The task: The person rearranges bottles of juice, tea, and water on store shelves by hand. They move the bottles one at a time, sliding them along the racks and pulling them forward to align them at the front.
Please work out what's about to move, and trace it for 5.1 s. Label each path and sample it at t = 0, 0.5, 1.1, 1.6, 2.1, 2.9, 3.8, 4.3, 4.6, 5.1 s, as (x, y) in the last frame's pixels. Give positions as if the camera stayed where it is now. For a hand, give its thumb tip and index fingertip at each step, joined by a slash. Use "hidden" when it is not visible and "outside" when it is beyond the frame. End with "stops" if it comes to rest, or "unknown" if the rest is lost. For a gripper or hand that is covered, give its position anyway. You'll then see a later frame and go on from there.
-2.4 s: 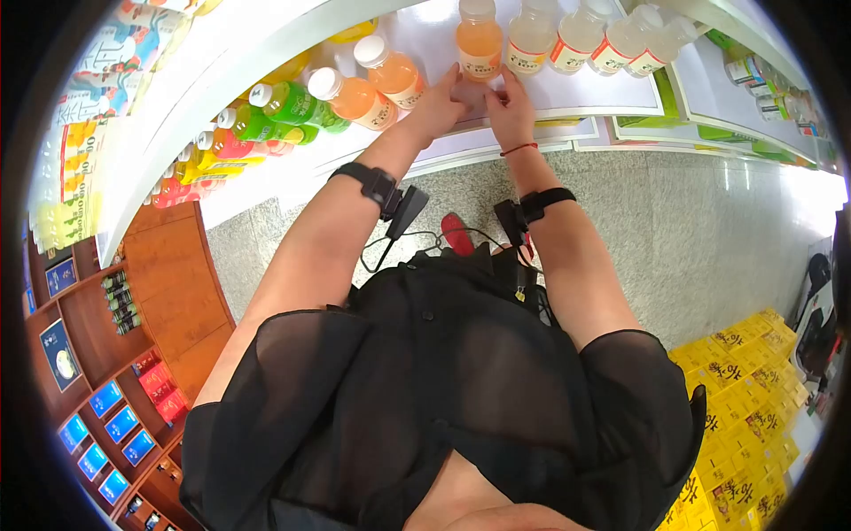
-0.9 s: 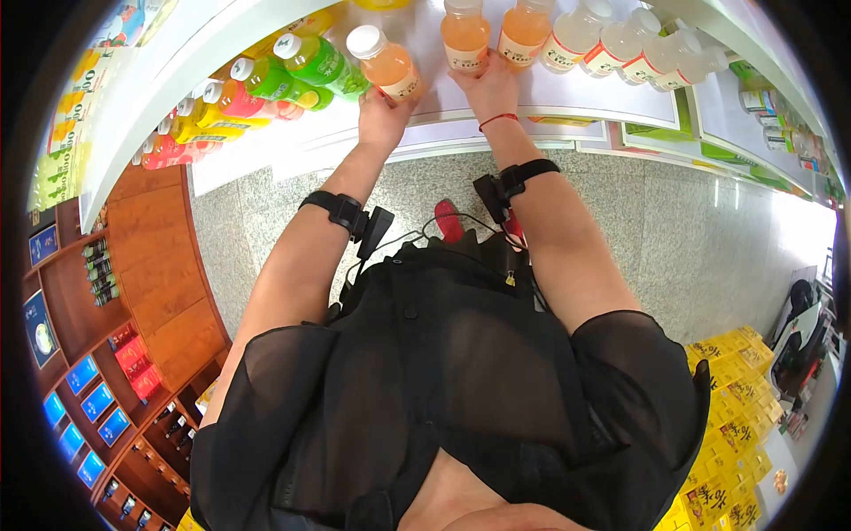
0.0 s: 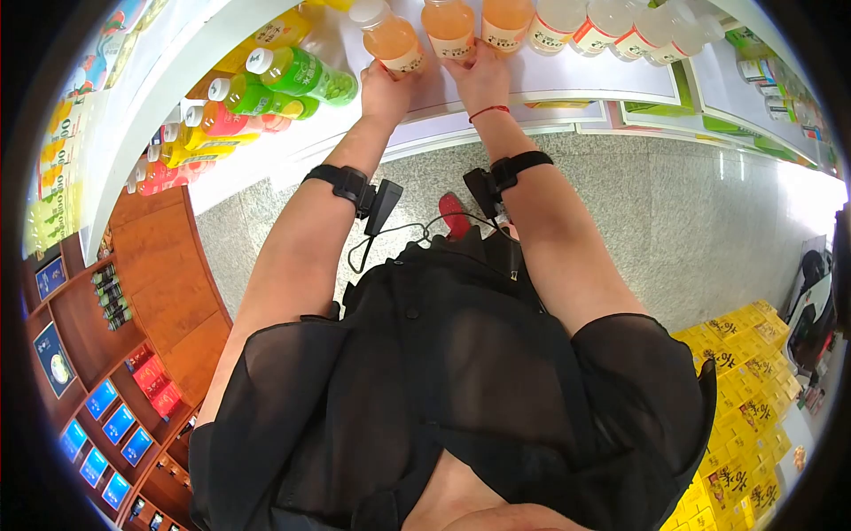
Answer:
left hand: (419, 76)/(393, 60) (420, 74)/(395, 60) (421, 70)/(391, 54) (416, 64)/(390, 49) (420, 66)/(387, 50) (419, 65)/(388, 50) (415, 65)/(388, 51) (413, 76)/(378, 57) (409, 79)/(375, 58) (330, 135)/(308, 124)
right hand: (442, 63)/(466, 49) (443, 59)/(468, 44) (441, 59)/(464, 46) (441, 60)/(468, 45) (439, 60)/(464, 47) (441, 59)/(466, 47) (442, 62)/(467, 43) (447, 77)/(467, 46) (448, 79)/(466, 58) (360, 119)/(365, 79)

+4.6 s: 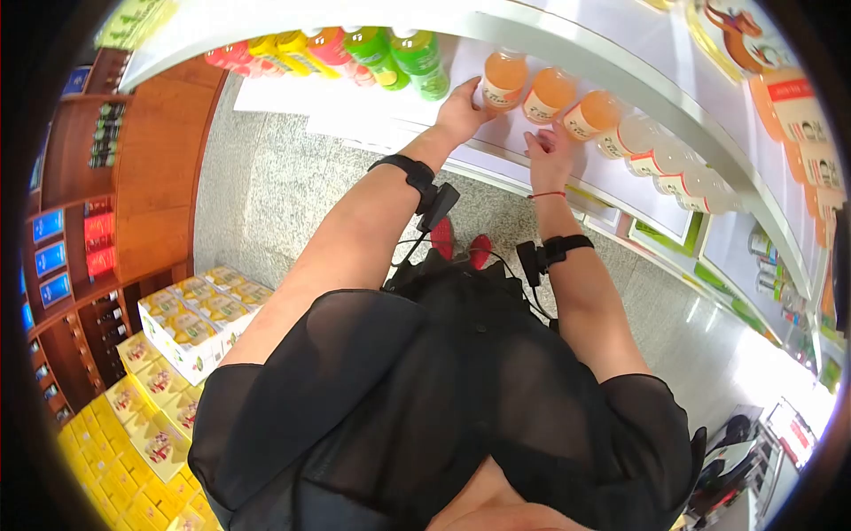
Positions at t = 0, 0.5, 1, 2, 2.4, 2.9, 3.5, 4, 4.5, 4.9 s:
green tea bottle: (419, 61) (419, 61) (429, 60) (448, 60) stops
green tea bottle with lemon picture: (376, 56) (376, 56) (376, 56) (377, 52) (380, 52) (382, 48) (383, 47) (393, 49) (404, 51) (406, 53)
left hand: (495, 115)/(478, 81) (404, 118)/(391, 97) (382, 115)/(372, 82) (393, 102)/(373, 71) (395, 94)/(374, 70) (398, 88)/(383, 66) (401, 89)/(385, 68) (409, 88)/(390, 64) (416, 88)/(398, 66) (417, 90)/(401, 65)
right hand: (522, 133)/(545, 125) (436, 122)/(460, 92) (417, 101)/(451, 82) (434, 94)/(471, 89) (435, 95)/(473, 91) (439, 97)/(473, 91) (439, 97)/(470, 92) (442, 100)/(470, 93) (441, 99)/(472, 91) (443, 98)/(466, 95)

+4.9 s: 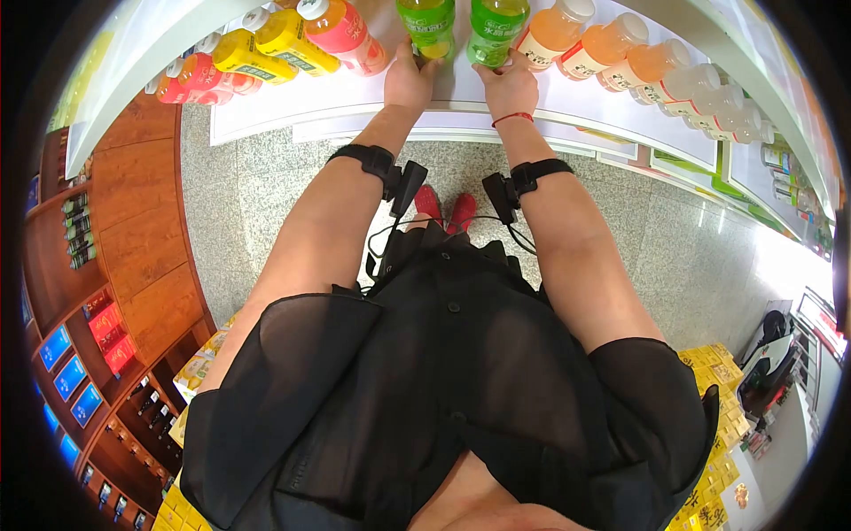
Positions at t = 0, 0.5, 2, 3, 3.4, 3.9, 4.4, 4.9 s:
pink juice bottle: (343, 36) (343, 36) (343, 36) (343, 36) (350, 40) (350, 36) (366, 27) (366, 28)
left hand: (440, 63)/(410, 40) (439, 61)/(415, 47) (441, 61)/(414, 37) (342, 94)/(319, 78) (326, 83)/(293, 63) (330, 71)/(309, 57) stops
right hand: (477, 68)/(500, 61) (475, 67)/(500, 60) (475, 67)/(501, 56) (383, 91)/(402, 59) (356, 76)/(381, 43) (352, 78)/(380, 54) (359, 68)/(401, 54) (364, 69)/(399, 52)

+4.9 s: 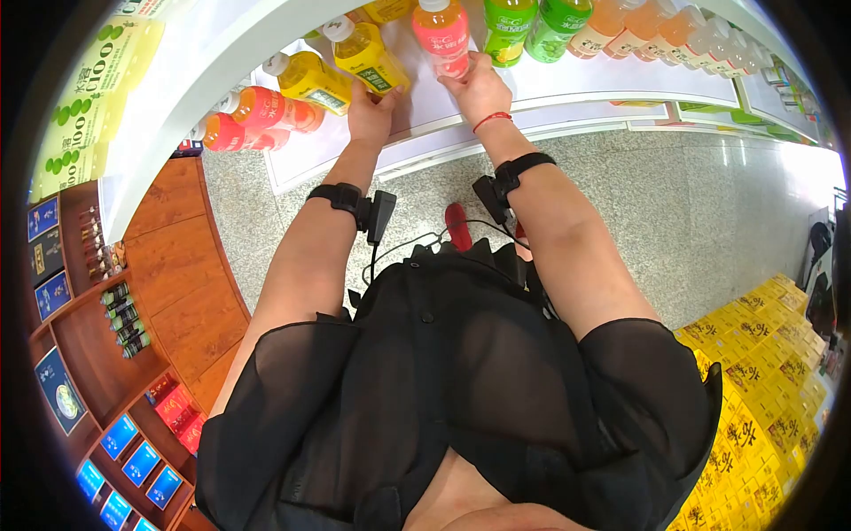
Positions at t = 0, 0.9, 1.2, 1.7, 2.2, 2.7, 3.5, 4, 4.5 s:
yellow tea bottle: (368, 58) (378, 54) (380, 55) (385, 56) (392, 55) (392, 54) (388, 53) (383, 56) (376, 58)
left hand: (400, 88)/(375, 78) (408, 89)/(382, 80) (410, 88)/(378, 74) (405, 96)/(379, 82) (351, 127)/(318, 120) (353, 108)/(325, 107) (354, 109)/(318, 105) (357, 101)/(330, 102) (355, 102)/(336, 108)
right hand: (442, 80)/(469, 59) (441, 75)/(474, 57) (440, 76)/(473, 57) (445, 79)/(476, 58) (398, 107)/(422, 73) (386, 100)/(410, 65) (384, 101)/(408, 68) (380, 103)/(402, 70) (376, 105)/(404, 68)

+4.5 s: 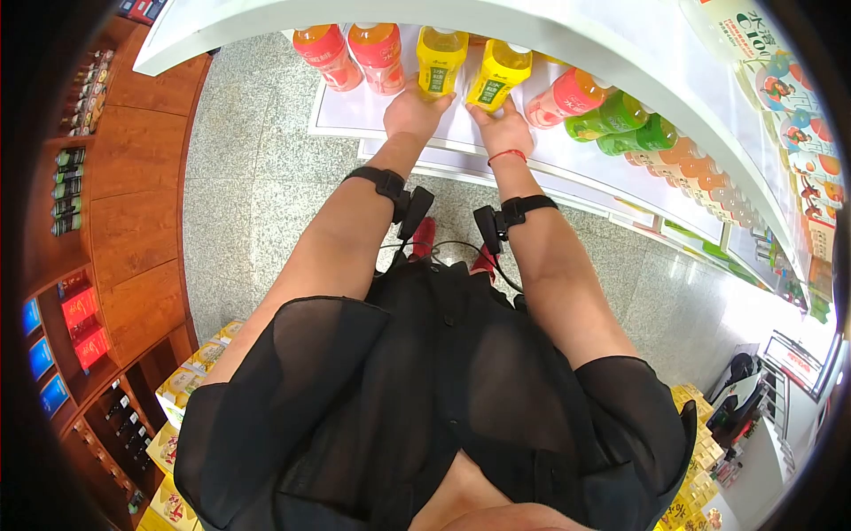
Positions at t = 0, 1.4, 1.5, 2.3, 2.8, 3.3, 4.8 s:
green tea bottle with lemon picture: (608, 117) (608, 117) (608, 117) (601, 108) (595, 103) (589, 99) (586, 99)
pink juice bottle: (569, 97) (569, 97) (569, 97) (563, 93) (556, 86) (544, 81) (540, 80)
left hand: (454, 97)/(426, 89) (485, 141)/(463, 121) (514, 142)/(492, 119) (552, 131)/(526, 103) (546, 127)/(521, 105) (538, 121)/(512, 102) (535, 120)/(508, 103)
right hand: (467, 111)/(503, 93) (534, 146)/(542, 139) (550, 154)/(558, 146) (569, 142)/(595, 126) (566, 140)/(581, 119) (561, 138)/(575, 115) (559, 136)/(574, 112)

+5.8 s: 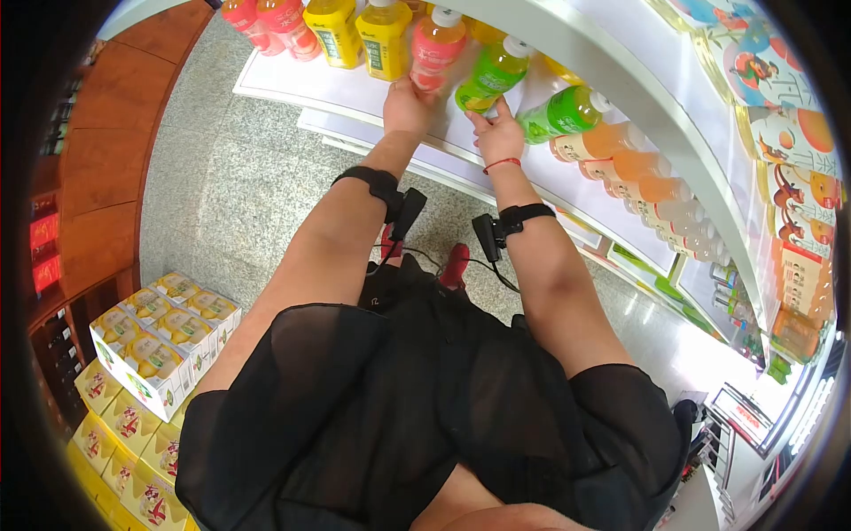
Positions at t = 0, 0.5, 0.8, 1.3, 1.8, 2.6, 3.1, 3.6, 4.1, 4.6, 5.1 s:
orange juice bottle with cream label: (594, 142) (594, 142) (594, 142) (594, 142) (594, 142) (589, 136) (589, 135) (586, 132) (583, 129) stops
green tea bottle: (562, 114) (562, 114) (562, 114) (562, 114) (562, 114) (559, 108) (544, 99) stops
pink juice bottle: (436, 50) (430, 52) (433, 50) (437, 49) (434, 68) stops
left hand: (442, 92)/(415, 81) (435, 94)/(418, 86) (437, 92)/(423, 83) (435, 91)/(419, 80) (500, 149)/(482, 123) (534, 145)/(513, 116) (524, 139)/(501, 109) stops
right hand: (466, 116)/(494, 96) (465, 115)/(491, 94) (465, 115)/(490, 94) (467, 117)/(494, 94) (536, 171)/(542, 167) (556, 159)/(574, 154) (553, 155)/(570, 151) (553, 154)/(565, 148) (550, 155)/(567, 138) stops

